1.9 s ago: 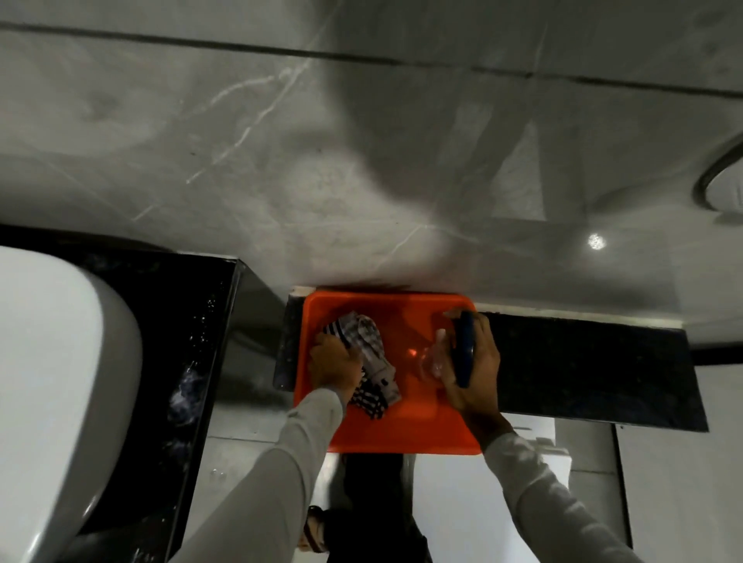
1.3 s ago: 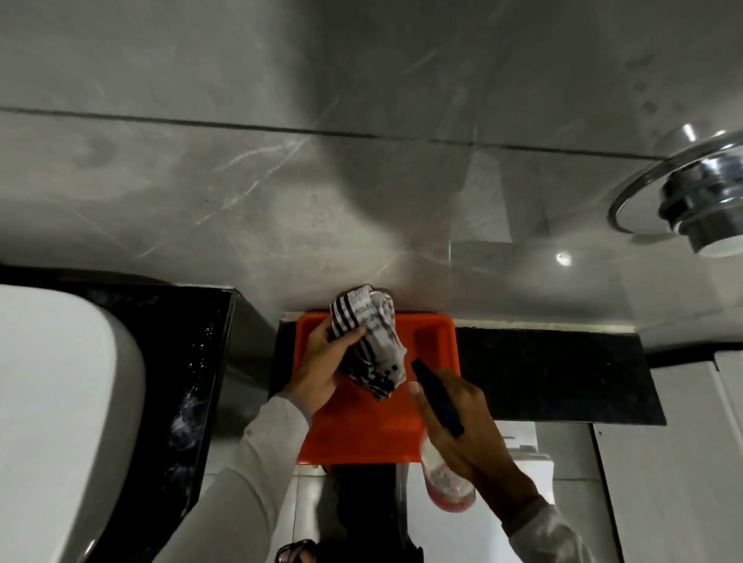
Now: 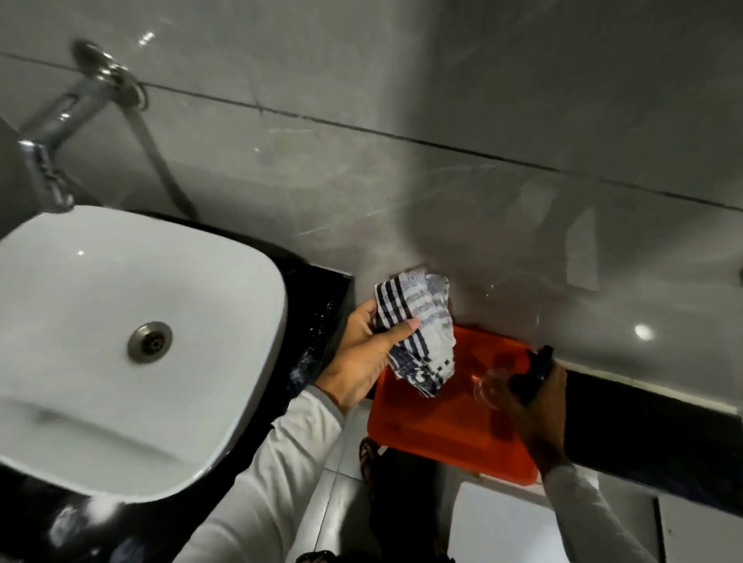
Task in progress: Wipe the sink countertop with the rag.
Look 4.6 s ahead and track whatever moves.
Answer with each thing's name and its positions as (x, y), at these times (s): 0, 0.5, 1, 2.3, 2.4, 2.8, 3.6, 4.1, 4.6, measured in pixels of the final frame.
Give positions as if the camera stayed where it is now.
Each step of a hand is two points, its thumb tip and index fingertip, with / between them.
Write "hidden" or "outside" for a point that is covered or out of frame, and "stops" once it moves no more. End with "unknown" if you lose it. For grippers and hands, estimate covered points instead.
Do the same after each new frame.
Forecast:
checkered rag: (416, 331) (393, 379) (344, 282) (316, 338) (302, 379) (212, 526) (208, 522) (135, 559) (202, 538)
left hand: (416, 327)/(411, 300) (390, 349)/(360, 318) (128, 395)/(98, 366) (113, 413)/(101, 366) (116, 413)/(98, 365) (91, 504)/(59, 441) (260, 531)/(235, 486) outside/(150, 514) outside/(220, 508)

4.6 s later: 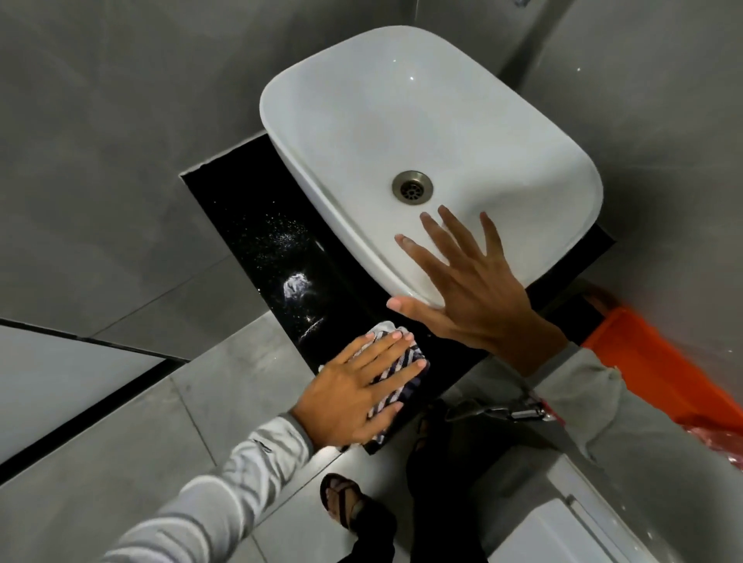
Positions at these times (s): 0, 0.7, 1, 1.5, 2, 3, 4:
checkered rag: (389, 369) (236, 184) (334, 290) (229, 182) (220, 216) (262, 209) (377, 385)
left hand: (397, 400)/(416, 357) (245, 190)/(243, 164) (344, 336)/(364, 286) (237, 192)/(245, 162) (224, 214)/(192, 193) (263, 225)/(264, 193) (414, 433)/(399, 375)
right hand: (393, 302)/(405, 237) (388, 294)/(413, 239) (391, 294)/(416, 243) (392, 294)/(416, 242) (389, 293)/(417, 243) (392, 294)/(418, 233) (395, 287)/(416, 230)

